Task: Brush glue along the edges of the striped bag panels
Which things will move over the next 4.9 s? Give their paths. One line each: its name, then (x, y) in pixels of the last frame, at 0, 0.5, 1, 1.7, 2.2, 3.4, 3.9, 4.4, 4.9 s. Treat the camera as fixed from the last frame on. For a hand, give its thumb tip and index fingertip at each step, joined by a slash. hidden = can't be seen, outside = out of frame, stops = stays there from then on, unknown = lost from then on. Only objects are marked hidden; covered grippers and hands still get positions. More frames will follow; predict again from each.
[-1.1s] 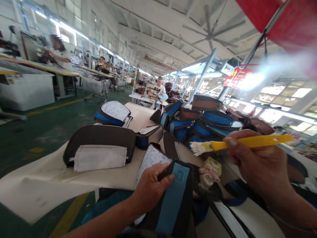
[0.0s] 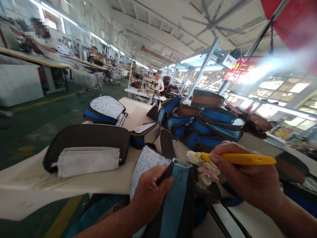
yellow-handled glue brush: (230, 159) (205, 151) (231, 162) (227, 156) (210, 152) (137, 183) (164, 155) (153, 164) (171, 153)
teal- and brown-striped bag panel: (165, 195) (165, 197) (166, 190) (162, 188) (156, 188) (112, 200) (121, 201) (120, 194) (145, 169)
left hand: (174, 178)/(179, 171) (173, 180)/(177, 171) (172, 174)/(175, 166) (169, 177)/(173, 176) (174, 189)/(175, 193) (114, 171)/(114, 165) (117, 168)/(123, 171) (111, 163)/(119, 161) (128, 118)/(132, 119)
right hand: (209, 158)/(208, 160) (195, 148)/(196, 152) (217, 163)/(217, 164) (210, 152)/(211, 153) (192, 157)/(193, 160) (152, 166)/(147, 171) (148, 154)/(147, 155) (147, 160)/(146, 161) unknown

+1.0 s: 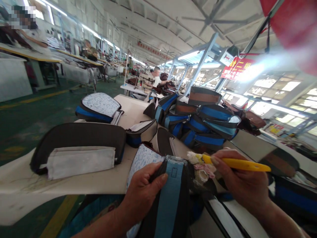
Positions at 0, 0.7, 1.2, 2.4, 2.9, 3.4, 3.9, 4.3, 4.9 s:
yellow-handled glue brush: (229, 163) (225, 156) (208, 153) (130, 186) (160, 156) (148, 166) (168, 153) (175, 148) (180, 146)
teal- and brown-striped bag panel: (162, 192) (158, 190) (152, 189) (104, 205) (114, 205) (113, 197) (141, 170) (137, 161) (136, 154)
left hand: (168, 175)/(171, 166) (165, 178)/(169, 176) (170, 190)/(171, 194) (106, 174)/(107, 167) (109, 171)/(116, 173) (103, 165)/(112, 162) (123, 116)/(126, 117) (135, 145)/(134, 141) (149, 183)/(156, 173)
right hand: (215, 163)/(215, 164) (208, 152)/(208, 153) (189, 157)/(191, 161) (147, 168)/(142, 173) (143, 155)/(141, 156) (142, 161)/(140, 163) unknown

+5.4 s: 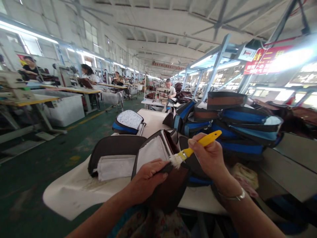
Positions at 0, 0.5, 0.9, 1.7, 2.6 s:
yellow-handled glue brush: (196, 147) (218, 148) (209, 156) (191, 160) (183, 184)
teal- and brown-striped bag panel: (159, 169) (162, 166) (163, 166) (159, 171) (148, 183)
left hand: (167, 174)/(175, 175) (164, 170)/(170, 172) (165, 168)/(171, 167) (179, 199)/(183, 191) (139, 161)/(145, 161)
right hand: (194, 140)/(197, 145) (200, 145)/(202, 151) (203, 152)/(205, 157) (185, 158)/(191, 165) (187, 165)/(188, 175)

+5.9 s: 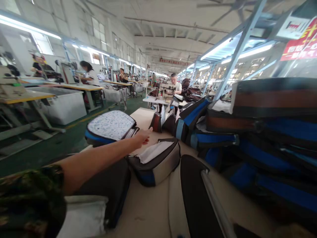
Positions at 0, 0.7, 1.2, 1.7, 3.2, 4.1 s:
blue-striped bag panel with pale lining: (155, 161) (163, 150) (146, 208) (150, 213) outside outside
left hand: (151, 130)/(149, 135) (165, 153)/(161, 153) outside outside/(138, 221) outside outside

